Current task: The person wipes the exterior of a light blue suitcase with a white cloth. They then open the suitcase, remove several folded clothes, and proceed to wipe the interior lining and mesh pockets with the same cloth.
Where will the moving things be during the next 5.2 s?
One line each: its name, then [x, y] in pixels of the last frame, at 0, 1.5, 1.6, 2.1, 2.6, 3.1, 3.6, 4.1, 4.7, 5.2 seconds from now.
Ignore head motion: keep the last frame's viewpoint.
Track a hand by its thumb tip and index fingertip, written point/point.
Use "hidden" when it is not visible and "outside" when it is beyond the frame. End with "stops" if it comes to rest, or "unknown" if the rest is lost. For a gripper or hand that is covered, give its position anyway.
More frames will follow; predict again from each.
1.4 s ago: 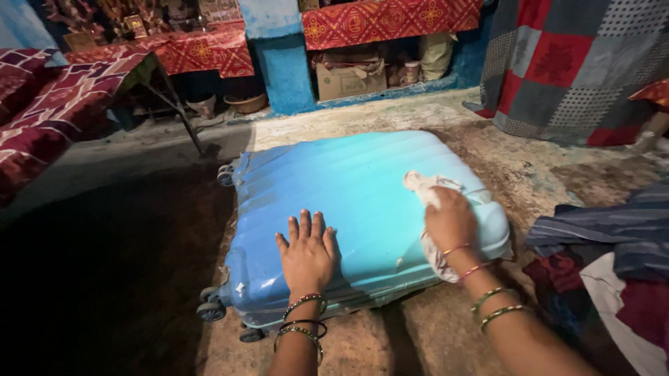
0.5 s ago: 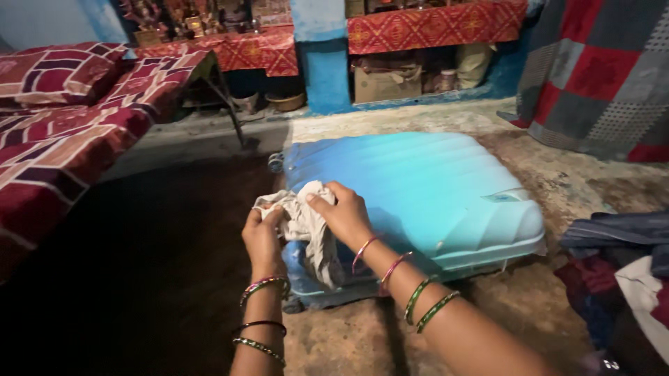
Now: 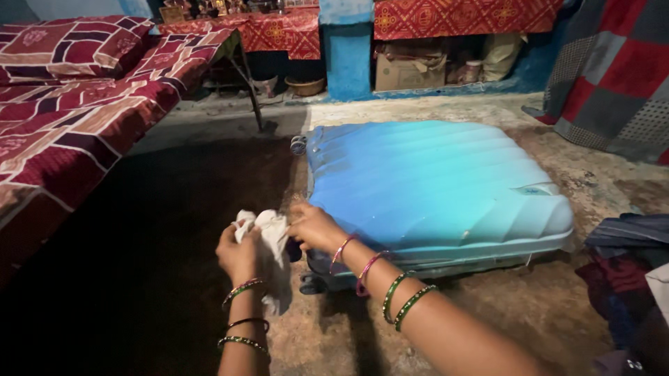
white cloth: [268, 242] [278, 298] stops
light blue suitcase: [429, 195] [429, 195] [429, 195] [429, 195] [426, 203] [430, 204] [428, 203] [431, 208] [434, 210] [425, 212]
left hand: [255, 229]/[241, 223] [383, 249]/[387, 217] [385, 250]/[389, 219] [390, 235]/[385, 242] [378, 241]/[385, 257] [373, 236]/[383, 257] [379, 236]/[381, 250] [364, 246]/[377, 266] [365, 230]/[379, 239] [398, 221]/[401, 226]
right hand: [287, 228]/[289, 211] [409, 239]/[400, 221] [417, 235]/[412, 224] [437, 234]/[437, 243] [450, 237]/[443, 260] [455, 233]/[442, 261] [453, 234]/[443, 258] [463, 242]/[448, 261] [463, 228]/[452, 232] [452, 222]/[446, 221]

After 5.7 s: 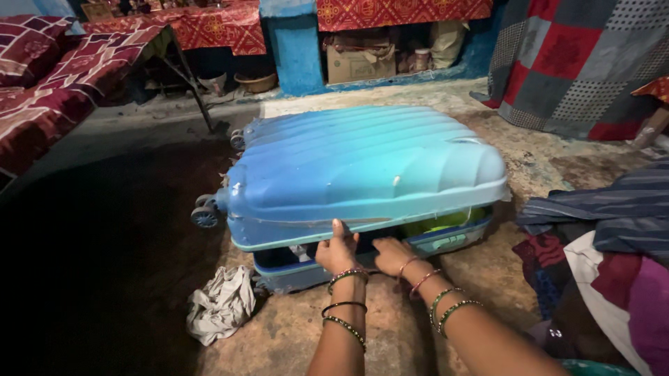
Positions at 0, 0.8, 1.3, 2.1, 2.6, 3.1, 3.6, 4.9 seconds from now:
light blue suitcase: [361, 194] [363, 213] [368, 220] [364, 211] [364, 191] [355, 175] [353, 161] [353, 170]
left hand: [334, 220]/[338, 228] [337, 221]/[342, 224] [331, 233]/[335, 239] [325, 187]/[326, 189] [325, 142]/[319, 159] [331, 124]/[322, 130] [340, 153]/[333, 123] [333, 131]/[335, 119]
right hand: [379, 254]/[374, 242] [403, 276]/[398, 273] [388, 270]/[385, 263] [400, 178]/[395, 180] [396, 127]/[392, 136] [389, 86]/[387, 101] [379, 57]/[379, 68] [375, 37]/[375, 47]

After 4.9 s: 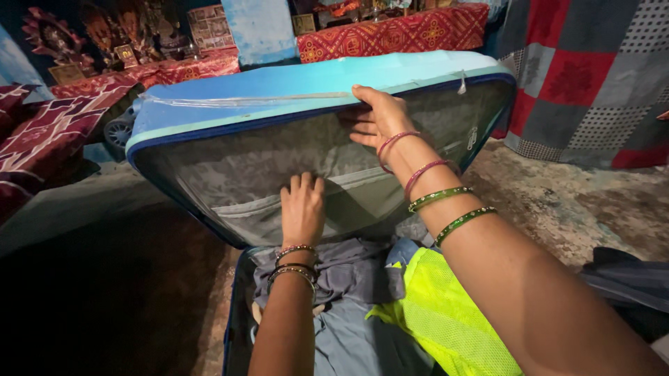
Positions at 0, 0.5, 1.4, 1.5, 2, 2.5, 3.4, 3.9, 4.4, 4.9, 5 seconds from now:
left hand: [316, 195]/[318, 180] [312, 193]/[313, 181] [309, 191]/[313, 178] [309, 192]/[313, 178] [308, 192]/[310, 181] [313, 190]/[313, 182] [326, 190]/[328, 180] [314, 198]/[313, 184] [329, 220]/[340, 190] [332, 206]/[335, 199] [332, 204]/[334, 197]
right hand: [356, 88]/[359, 96] [353, 81]/[353, 90] [348, 77]/[348, 86] [348, 77]/[348, 86] [348, 78]/[346, 87] [348, 76]/[347, 86] [348, 75]/[346, 83] [351, 76]/[348, 84] [349, 70]/[355, 79] [343, 68]/[343, 77] [344, 67]/[343, 78]

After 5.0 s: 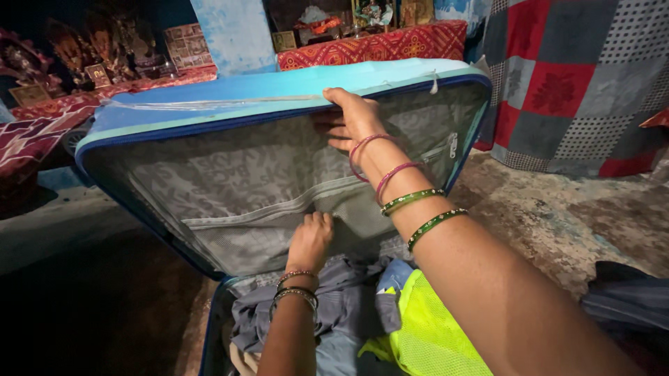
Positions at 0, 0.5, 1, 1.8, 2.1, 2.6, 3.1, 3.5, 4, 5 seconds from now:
light blue suitcase: [329, 261] [330, 255] [335, 247] [334, 248] [334, 250] [339, 247] [344, 255] [347, 256] [365, 310] [365, 310]
left hand: [321, 231]/[323, 223] [317, 223]/[326, 212] [330, 222]/[327, 215] [318, 248]/[316, 206] [312, 253]/[310, 213] [336, 264]/[318, 213] [337, 271]/[320, 221] [338, 273]/[320, 224] [334, 272]/[324, 250] [338, 319]/[319, 277]
right hand: [328, 91]/[328, 101] [326, 144]/[334, 153] [346, 220]/[337, 210] [340, 205]/[334, 199] [332, 191]/[326, 189] [336, 184]/[332, 183] [345, 197]/[341, 195] [344, 203]/[340, 200] [337, 241]/[349, 246] [338, 318]/[330, 284]

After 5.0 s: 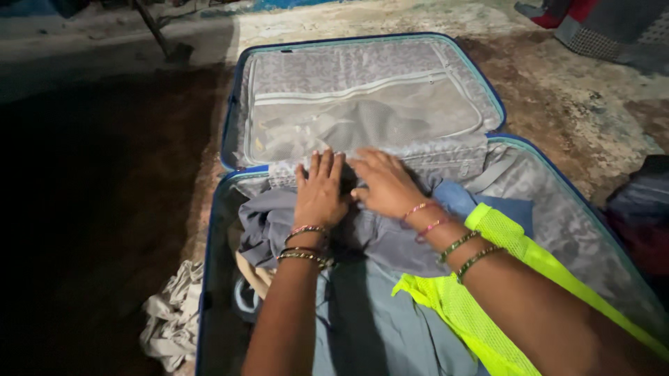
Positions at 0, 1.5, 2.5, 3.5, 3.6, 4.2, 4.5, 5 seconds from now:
gray garment: [345, 232] [219, 151] [191, 177] [140, 211] stops
bunch of beige and pale blue garments: [252, 284] [252, 284] [268, 246] [193, 223] [190, 222] [164, 239] stops
neon mesh top and folded jeans: [491, 292] [491, 292] [491, 292] [491, 292] [491, 292] [491, 292] [526, 350] [517, 310]
left hand: [354, 195]/[339, 151] [210, 160]/[194, 115] [221, 198]/[187, 187] [217, 223]/[184, 196] [210, 210]/[183, 189] [386, 253]/[376, 227] [444, 263]/[421, 226] [442, 239]/[404, 212]
right hand: [354, 194]/[350, 160] [261, 148]/[248, 102] [280, 237]/[280, 226] [276, 183]/[272, 142] [283, 189]/[277, 152] [409, 243]/[403, 208] [465, 261]/[484, 214] [486, 221]/[486, 203]

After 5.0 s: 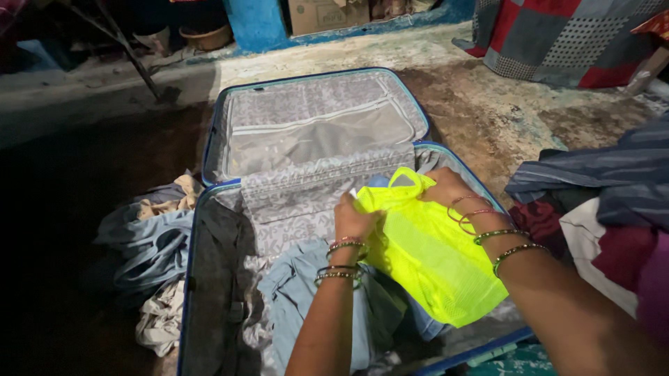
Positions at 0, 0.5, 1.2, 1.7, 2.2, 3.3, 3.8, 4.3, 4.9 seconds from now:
neon mesh top and folded jeans: [431, 251] [422, 249] [380, 215] [68, 195] [90, 235] [5, 291] stops
gray-blue trousers: [326, 305] [326, 305] [326, 305] [326, 305] [326, 305] [320, 305] [298, 250] [140, 141] [151, 216]
left hand: [383, 213]/[354, 197] [380, 221]/[371, 211] [349, 201]/[339, 194] [145, 183]/[134, 179] [126, 252]/[130, 260] [305, 285]/[283, 264] [291, 243]/[253, 191] [136, 168]/[105, 122] [155, 273]/[152, 215]
right hand: [421, 199]/[422, 186] [414, 219]/[421, 202] [380, 178]/[373, 160] [220, 152]/[225, 101] [222, 193]/[219, 144] [324, 291]/[340, 265] [301, 206]/[297, 196] [161, 98]/[169, 101] [180, 163]/[198, 159]

